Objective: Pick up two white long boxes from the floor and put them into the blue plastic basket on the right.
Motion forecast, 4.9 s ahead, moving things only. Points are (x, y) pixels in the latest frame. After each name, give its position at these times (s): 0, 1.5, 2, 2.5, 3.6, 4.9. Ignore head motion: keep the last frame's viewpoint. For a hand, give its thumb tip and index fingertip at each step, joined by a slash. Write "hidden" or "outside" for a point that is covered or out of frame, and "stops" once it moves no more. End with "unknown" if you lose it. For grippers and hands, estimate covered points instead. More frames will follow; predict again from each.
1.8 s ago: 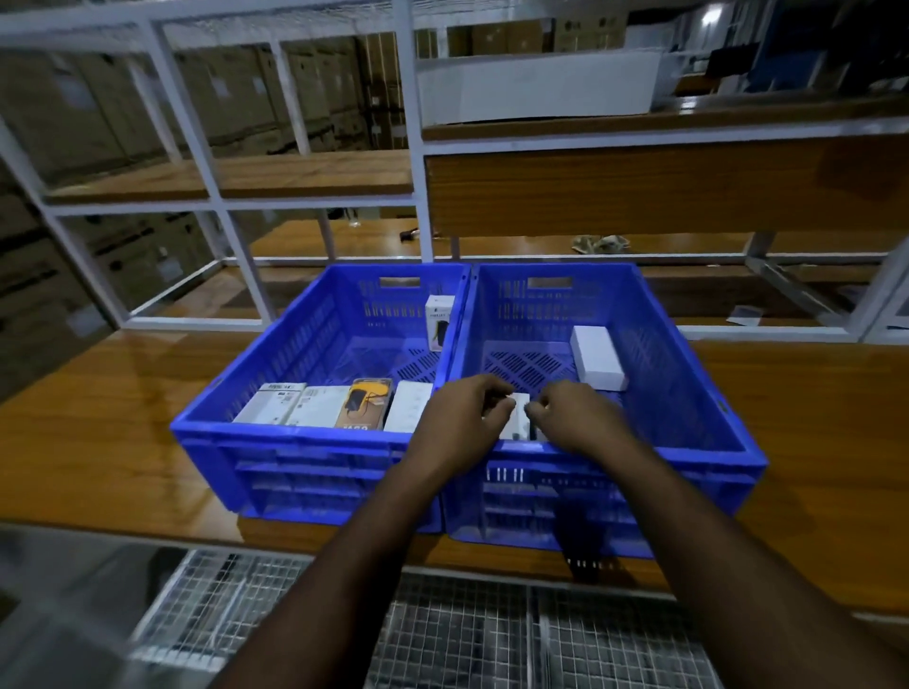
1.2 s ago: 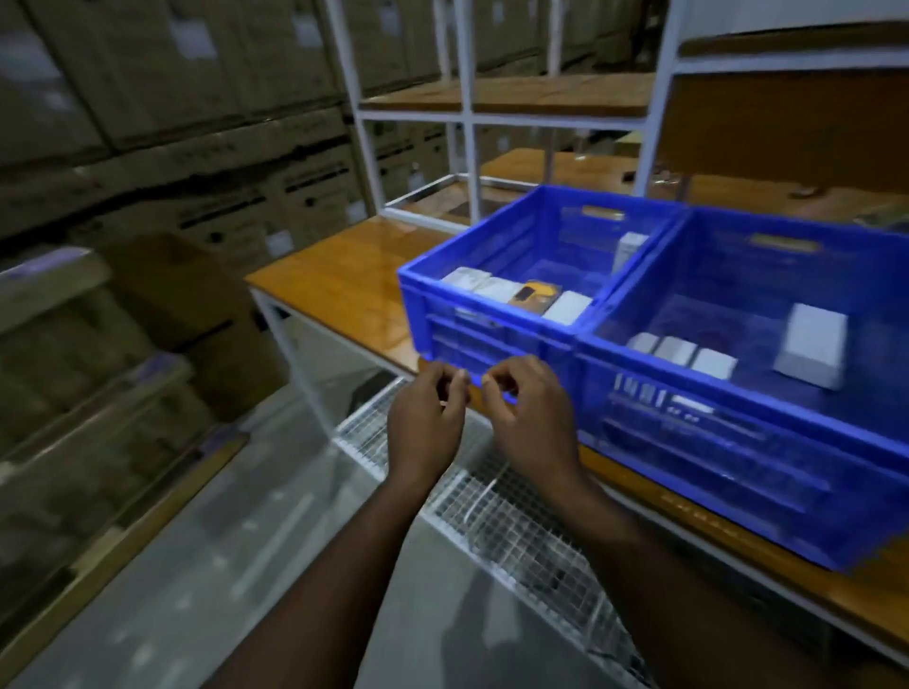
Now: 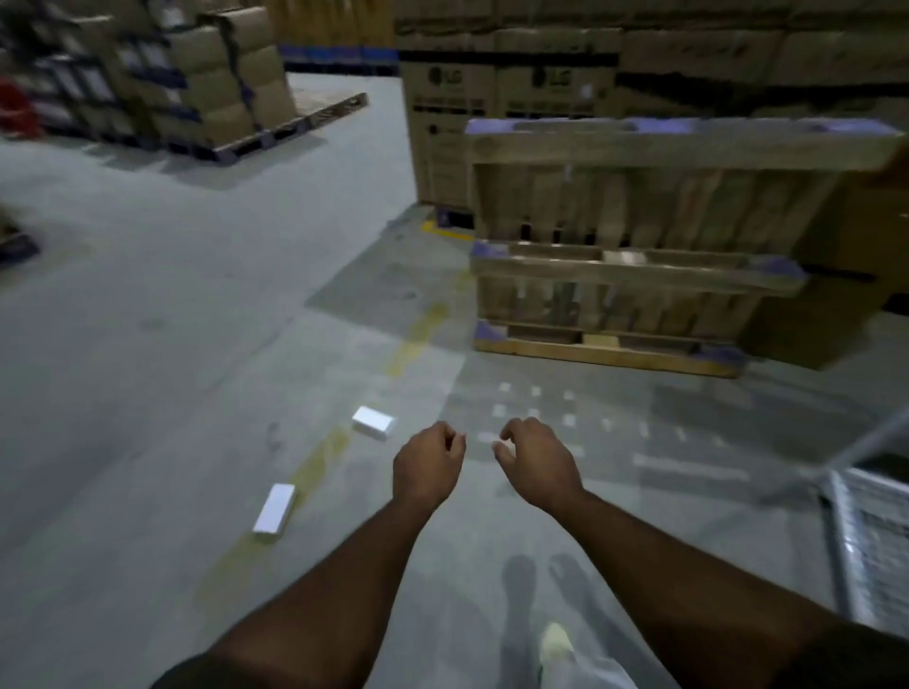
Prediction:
long white box: (274, 509) (274, 509) (274, 509) (282, 498) (347, 438) (348, 356)
long white box: (374, 420) (374, 420) (374, 420) (374, 420) (374, 414) (365, 357)
left hand: (452, 428)/(447, 446) (204, 406)/(192, 406) (251, 458)/(238, 458) (283, 489)/(267, 491) (342, 421)/(339, 432) (357, 334)/(357, 345)
right hand: (489, 435)/(496, 431) (227, 404)/(239, 392) (258, 452)/(265, 443) (279, 484)/(287, 483) (362, 423)/(369, 414) (364, 341)/(367, 347)

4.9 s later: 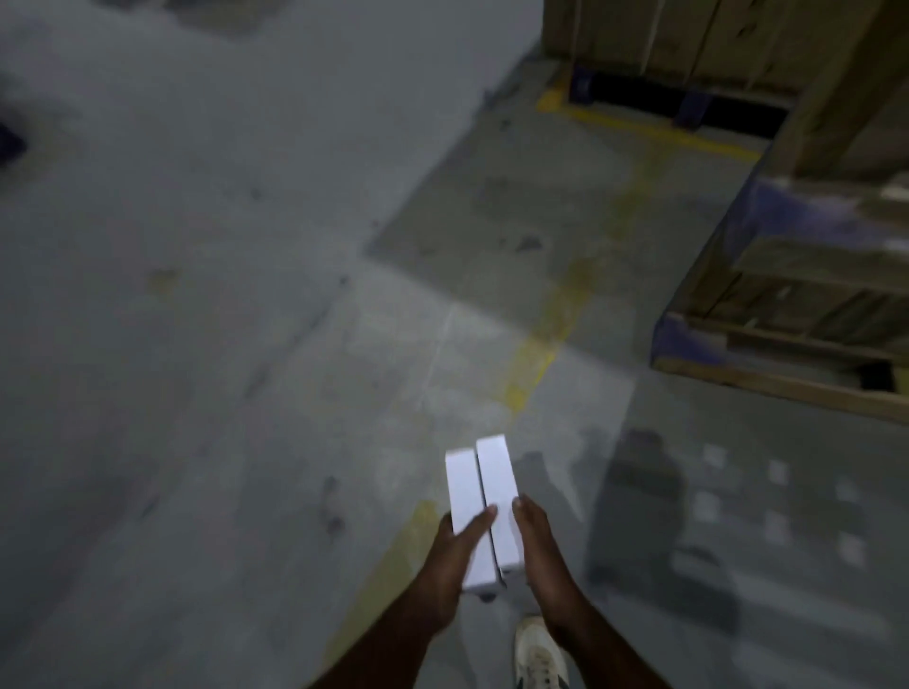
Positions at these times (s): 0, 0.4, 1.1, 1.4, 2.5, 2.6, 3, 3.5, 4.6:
long white box: (469, 519) (468, 534) outside hidden hidden hidden hidden hidden hidden
long white box: (500, 501) (525, 485) outside outside hidden hidden hidden hidden hidden
left hand: (502, 512)/(496, 514) (524, 528)/(510, 507) outside unknown
right hand: (512, 508)/(511, 501) (556, 502)/(548, 500) outside unknown

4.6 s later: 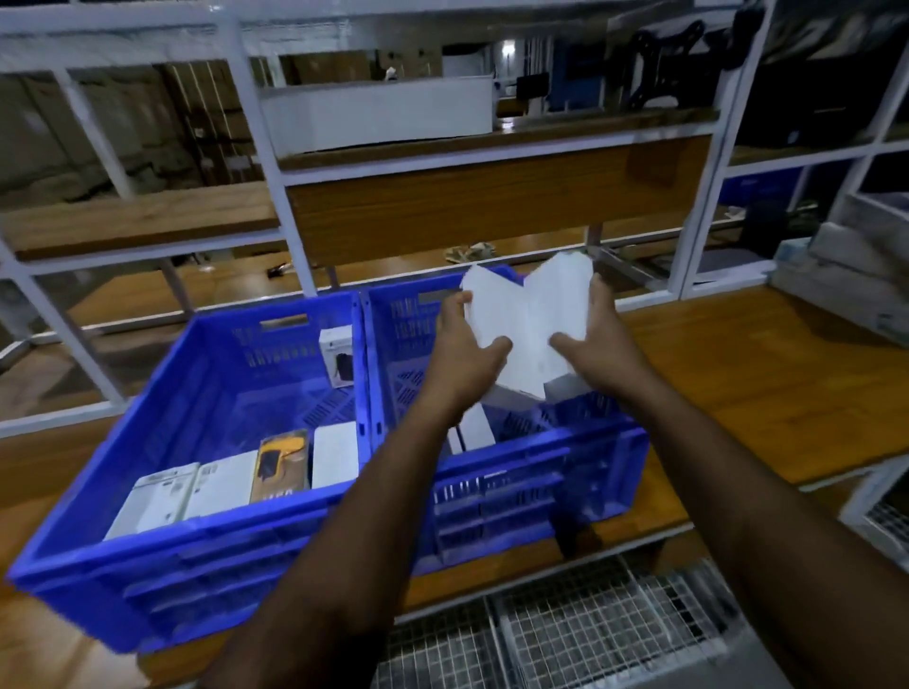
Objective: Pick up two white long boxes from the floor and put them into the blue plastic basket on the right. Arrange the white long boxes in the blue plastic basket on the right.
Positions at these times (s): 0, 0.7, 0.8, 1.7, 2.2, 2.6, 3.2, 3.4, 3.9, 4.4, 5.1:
long white box: (476, 430) (476, 430) (476, 430) (476, 430) (476, 430) (439, 432) (446, 435) (448, 430) (434, 337) (424, 276) (419, 261)
long white box: (500, 334) (518, 423) (520, 416) (494, 390) stops
long white box: (560, 321) (545, 401) (555, 398) (519, 351) stops
left hand: (504, 339)/(468, 294) (531, 417)/(513, 396) (525, 411)/(507, 394) (430, 335)/(423, 332) (422, 327)/(421, 323) (426, 329)/(426, 325) (417, 330)/(415, 317) (384, 316)/(378, 304) (369, 317)/(368, 310) (408, 304)/(377, 292) (386, 291)/(377, 298)
right hand: (548, 333)/(591, 271) (530, 443)/(538, 400) (527, 439)/(539, 408) (440, 384)/(451, 369) (396, 441)/(400, 422) (415, 424)/(435, 421) (418, 430)/(424, 416) (424, 427)/(425, 407) (445, 315)/(464, 303) (478, 299)/(479, 299) (452, 301)/(456, 270)

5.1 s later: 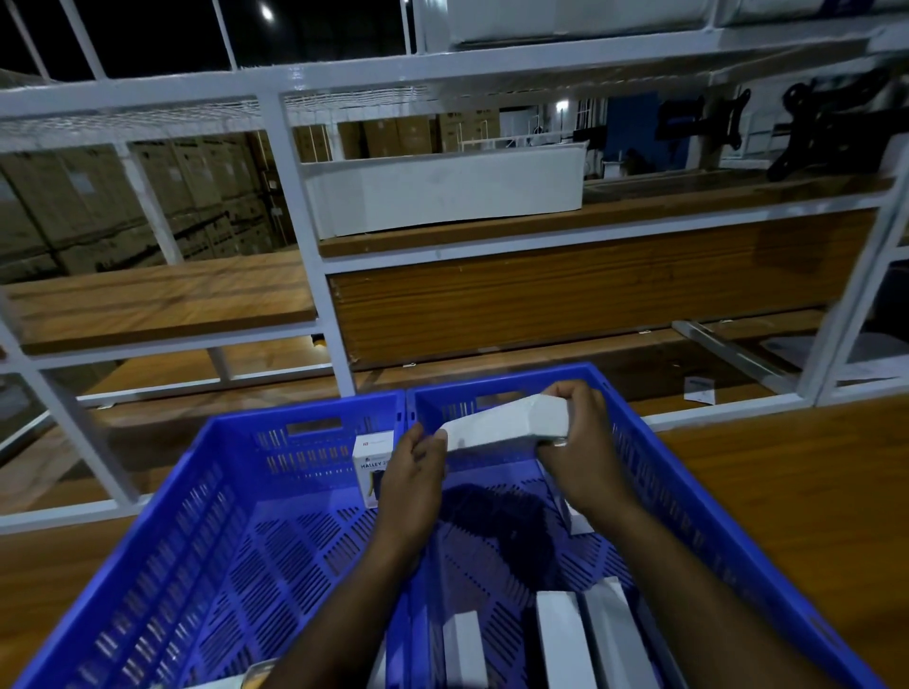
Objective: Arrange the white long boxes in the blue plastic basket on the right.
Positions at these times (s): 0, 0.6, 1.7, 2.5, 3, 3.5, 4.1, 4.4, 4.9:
long white box: (501, 430) (468, 452) (512, 440) (502, 490) (515, 479) (516, 472) (511, 479) (534, 521) (534, 521)
long white box with blue logo: (564, 641) (564, 641) (564, 641) (564, 641) (564, 641) (564, 641) (564, 641) (564, 641) outside
left hand: (444, 430)/(429, 425) (475, 443)/(443, 428) (472, 451)/(434, 419) (455, 443)/(438, 416) (460, 437)/(450, 424) (459, 439)/(453, 428) stops
right hand: (532, 443)/(541, 402) (483, 499)/(476, 445) (532, 419)/(544, 413) (503, 502)/(536, 460) (504, 533)/(536, 490) (530, 524)/(518, 476) (522, 499)/(531, 476) (509, 566)/(541, 548) (512, 638)/(520, 590)

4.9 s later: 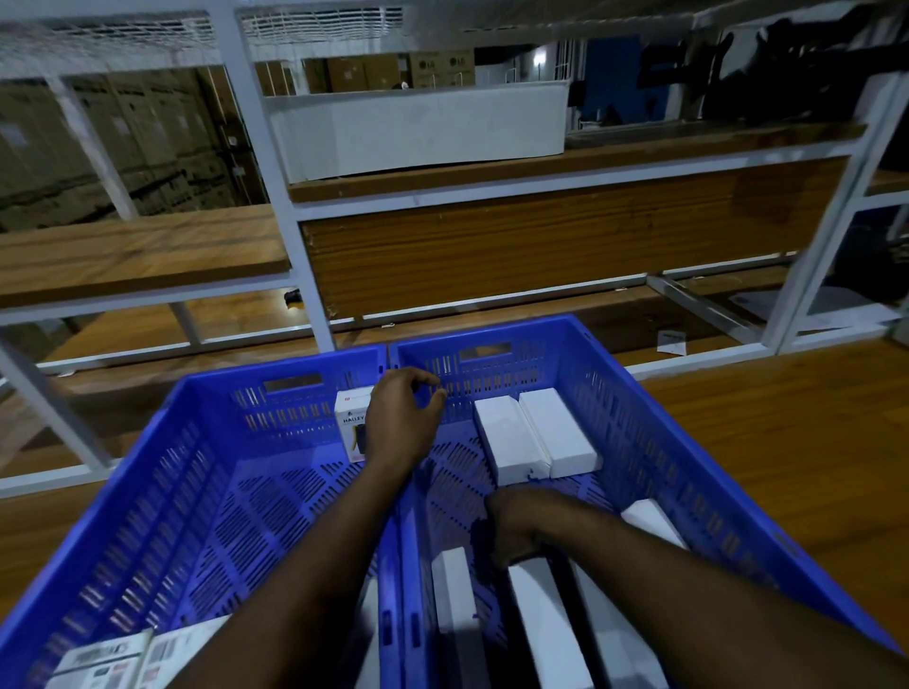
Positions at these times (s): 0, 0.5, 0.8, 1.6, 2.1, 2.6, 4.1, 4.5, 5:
long white box with blue logo: (547, 622) (502, 473) (490, 408) (505, 418) (504, 384) (499, 373) (469, 410) (461, 434) (458, 427)
left hand: (440, 387)/(436, 381) (458, 394)/(450, 383) (491, 412)/(460, 371) (472, 444)/(477, 387) (460, 384)/(464, 377) (452, 377)/(429, 354) (421, 383)/(406, 371) (423, 385)/(415, 377) (422, 383)/(418, 381)
right hand: (497, 568)/(504, 526) (510, 413)/(522, 391) (525, 363)/(535, 340) (511, 404)/(500, 410) (516, 401)/(506, 389) (545, 348)/(540, 355) (448, 457)/(481, 415) (438, 502)/(470, 459) (491, 477)/(475, 432)

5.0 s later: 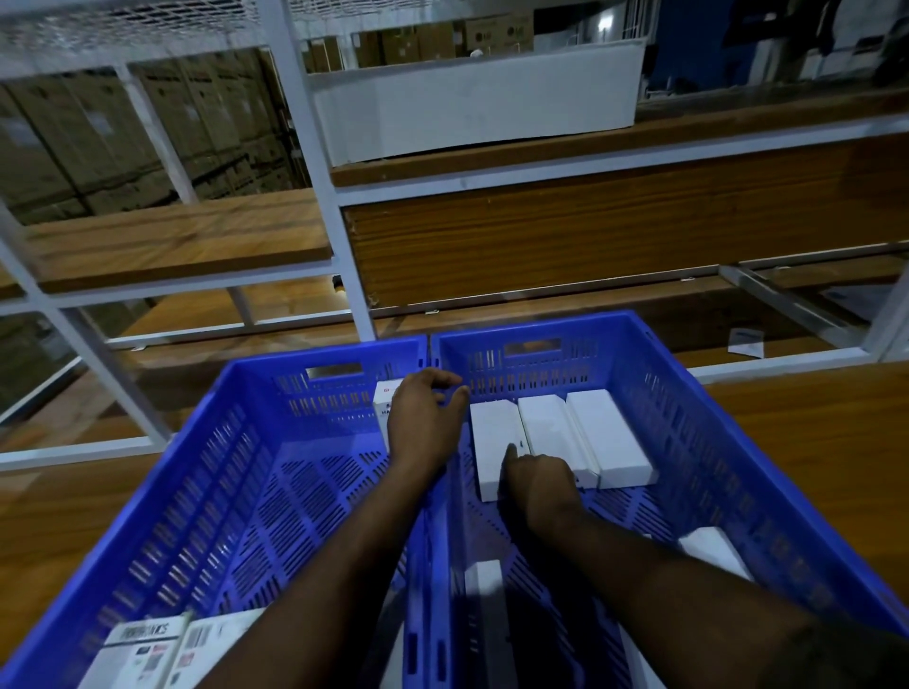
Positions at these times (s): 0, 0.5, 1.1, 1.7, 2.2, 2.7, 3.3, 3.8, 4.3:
long white box: (489, 622) (489, 622) (520, 664) (522, 486) (549, 444) (512, 396) (607, 421) stops
long white box with blue logo: (497, 445) (513, 484) stops
left hand: (462, 382)/(457, 380) (433, 391)/(448, 381) (459, 413)/(460, 403) (496, 434)/(468, 379) (540, 426)/(498, 374) (492, 386)/(460, 359) (504, 402)/(482, 377) (506, 401)/(492, 390) (506, 405)/(499, 401)
right hand: (532, 483)/(517, 434) (482, 508)/(487, 507) (494, 602)/(520, 567) (536, 417)/(557, 408) (564, 369)/(549, 386) (517, 424)/(521, 410) (602, 424)/(614, 434) unknown

